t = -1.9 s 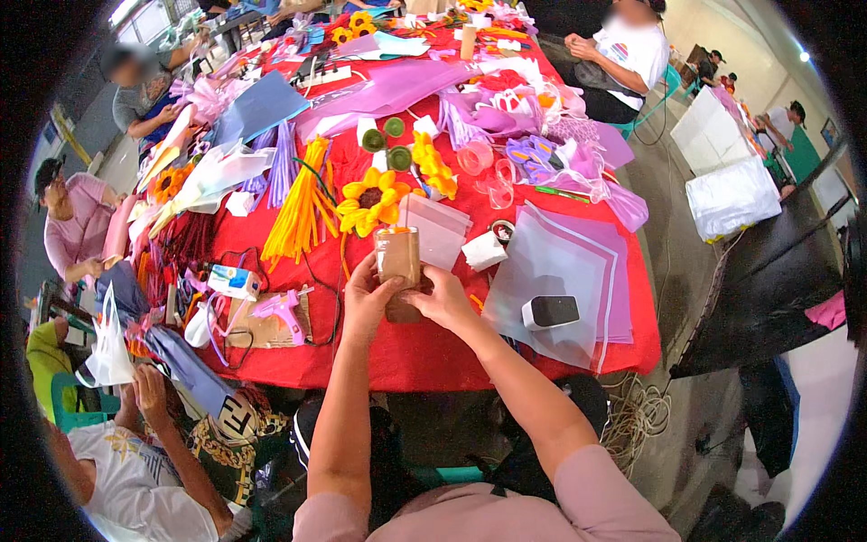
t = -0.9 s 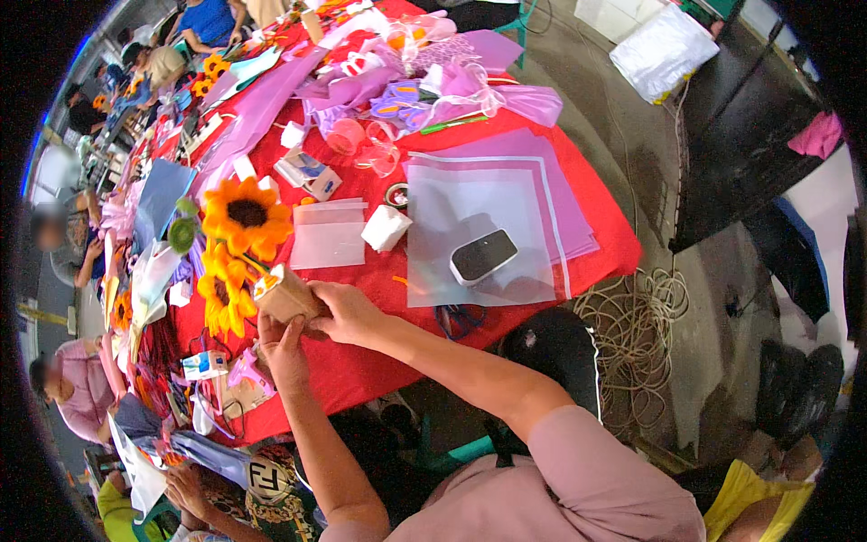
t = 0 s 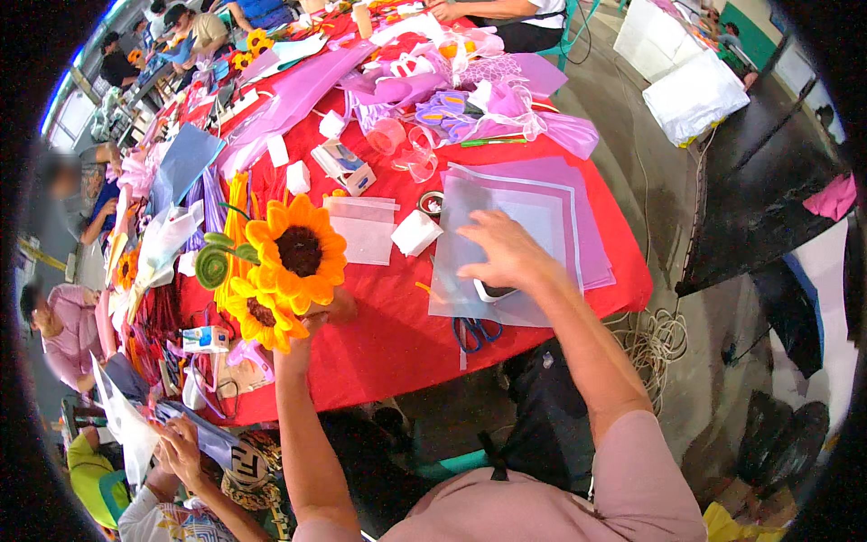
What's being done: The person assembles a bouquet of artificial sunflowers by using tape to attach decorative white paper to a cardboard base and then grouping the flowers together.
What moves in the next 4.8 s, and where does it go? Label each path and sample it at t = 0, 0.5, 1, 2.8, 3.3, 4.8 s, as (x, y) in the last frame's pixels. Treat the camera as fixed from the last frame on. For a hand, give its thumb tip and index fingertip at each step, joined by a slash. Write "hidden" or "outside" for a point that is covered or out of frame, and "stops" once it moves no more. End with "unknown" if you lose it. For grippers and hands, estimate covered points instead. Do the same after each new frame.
artificial sunflower bouquet on cardboard base: (287, 278) (299, 280) (313, 272) (290, 269) stops
white tape dispenser with black underside: (493, 286) (502, 280) (526, 255) (531, 268) (529, 263) (541, 262)
left hand: (321, 318)/(306, 294) (325, 314)/(310, 294) (333, 315)/(323, 297) (481, 358)/(470, 335) (526, 295)/(521, 243) (542, 291)/(527, 239)
right hand: (467, 276)/(464, 235) (510, 298)/(491, 249) (533, 237)/(527, 246) (560, 276)/(562, 275) (535, 271)/(539, 279) (582, 321)/(583, 329)

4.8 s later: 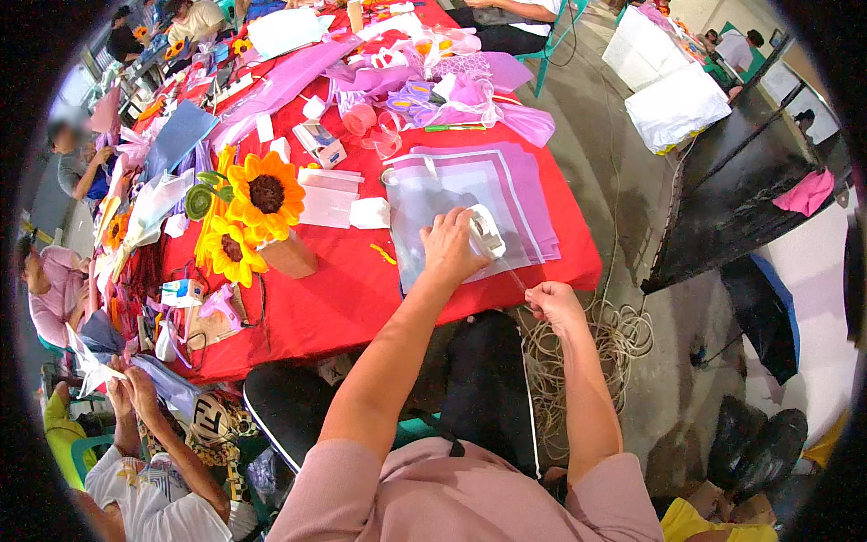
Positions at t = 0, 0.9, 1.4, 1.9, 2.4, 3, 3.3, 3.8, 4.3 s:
strip of clear tape: (512, 275) (491, 308) (511, 352) (397, 435) (317, 418) (285, 396) (290, 396) (296, 395) (305, 390)
left hand: (485, 260)/(471, 211) (497, 249)/(474, 214) (477, 242)/(478, 231) (383, 428)/(381, 418) (302, 429)/(294, 421) (266, 412)/(259, 404) (272, 413)/(265, 408) (280, 409)/(270, 402) (286, 407)/(276, 395)
right hand: (526, 290)/(527, 299) (500, 314)/(500, 313) (516, 351)/(523, 355) (423, 444)/(430, 442) (343, 410)/(348, 400) (308, 383)/(311, 378) (313, 380)/(308, 371) (322, 383)/(322, 377) (332, 378)/(332, 372)

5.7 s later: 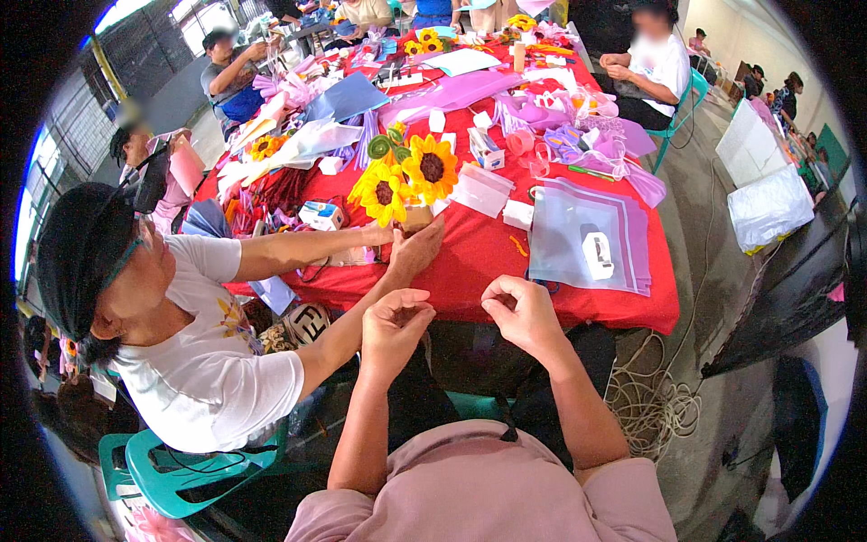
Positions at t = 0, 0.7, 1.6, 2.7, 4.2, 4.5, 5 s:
strip of clear tape: (458, 305) (478, 306) (478, 309) (492, 311) (508, 316) (505, 315) (509, 323)
left hand: (429, 311)/(428, 300) (452, 317)/(447, 300) (453, 318)/(448, 303) (469, 319)/(464, 304) (501, 321)/(502, 319) (497, 319)/(497, 318) (493, 329)/(493, 301)
right hand: (487, 303)/(489, 301) (505, 304)/(506, 305) (505, 307)/(508, 309) (517, 311)/(517, 313) (508, 344)/(503, 298) (509, 315)/(510, 310) (526, 323)/(529, 323)

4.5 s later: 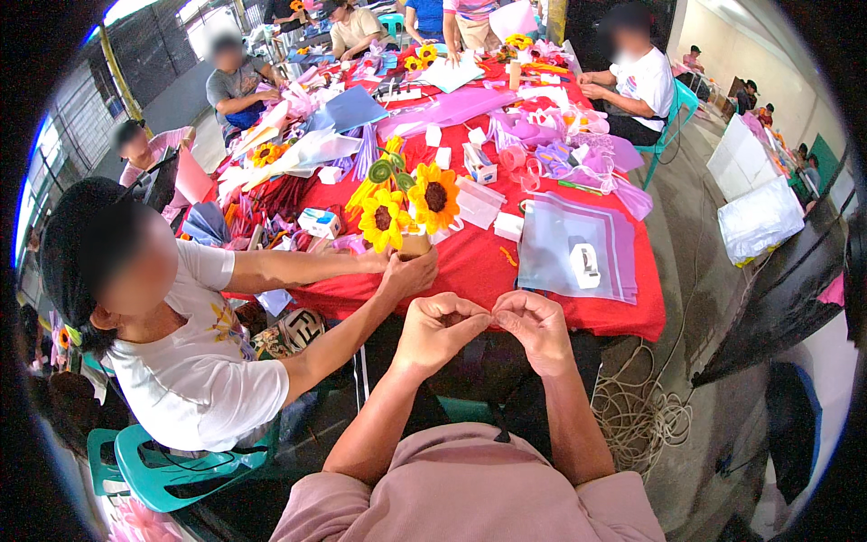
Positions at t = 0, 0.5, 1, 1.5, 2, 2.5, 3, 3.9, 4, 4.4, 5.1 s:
strip of clear tape: (493, 317) (497, 325) (514, 325) (514, 320) (551, 325) hidden hidden hidden hidden hidden hidden
left hand: (485, 320)/(485, 319) (482, 331)/(482, 305) (489, 326)/(489, 314) (483, 322)/(480, 305) (472, 339)/(464, 321) (432, 289)/(419, 277) (430, 270)/(407, 247) (425, 262)/(412, 243) (425, 260)/(412, 245) (429, 258)/(412, 241) (415, 258)/(396, 237)
right hand: (496, 317)/(497, 312) (513, 325)/(516, 324) (538, 325)/(542, 325) (535, 318)/(538, 318) (558, 307)/(558, 310) (475, 264)/(504, 231) (425, 246)/(456, 189) (415, 249)/(424, 215) (413, 249)/(425, 214) (417, 249)/(420, 220) (410, 245)/(413, 229)

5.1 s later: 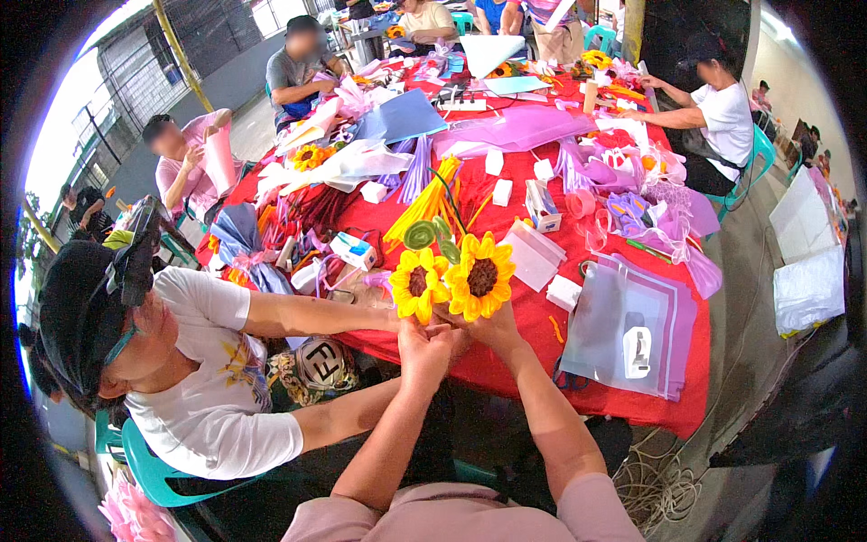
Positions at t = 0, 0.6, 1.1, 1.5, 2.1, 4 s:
artificial sunflower bouquet on cardboard base: (451, 285) (450, 284) (447, 280) (447, 280) (447, 280) (421, 311)
folded translucent white wrapping paper: (493, 308) (493, 308) (493, 308) (493, 308) hidden (489, 284)
left hand: (451, 326)/(433, 298) (479, 406)/(475, 390) (486, 452)/(484, 435) (482, 460)/(483, 443) (471, 444)/(471, 431) (457, 331)/(441, 320)
right hand: (449, 307)/(455, 288) (462, 324)/(519, 257) (540, 385)/(611, 338) (542, 406)/(618, 359) (524, 394)/(600, 343) (520, 314)/(544, 275)

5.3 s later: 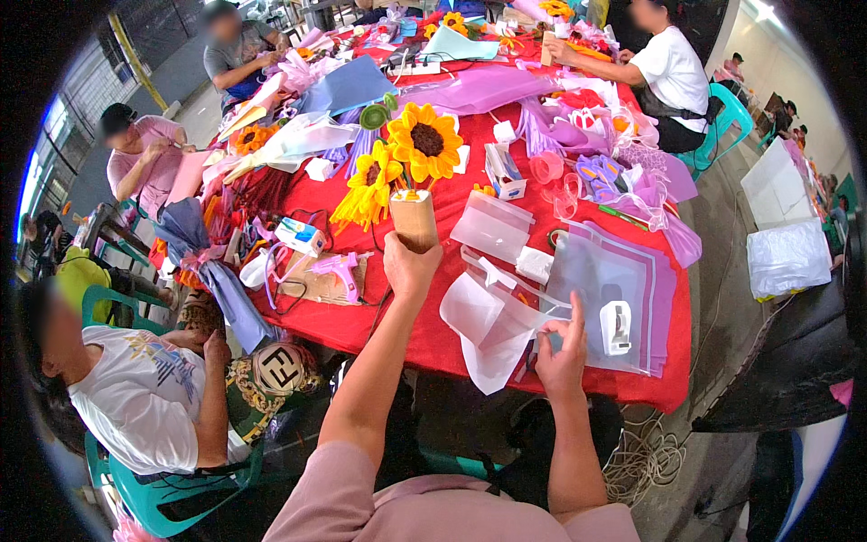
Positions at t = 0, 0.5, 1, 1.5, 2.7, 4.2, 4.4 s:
artificial sunflower bouquet on cardboard base: (408, 187) (400, 194) (419, 199) (416, 208) stops
left hand: (435, 247)/(403, 239) (425, 258)/(388, 251) (436, 255)/(401, 246) (406, 286)/(389, 259) (474, 333)/(459, 323) (477, 342)/(465, 332) (479, 337)/(465, 331)
right hand: (546, 332)/(577, 294) (541, 333)/(572, 295) (541, 334)/(574, 294) (537, 335)/(565, 293) (487, 348)/(543, 314) (488, 347)/(523, 323) (488, 343)/(519, 321)

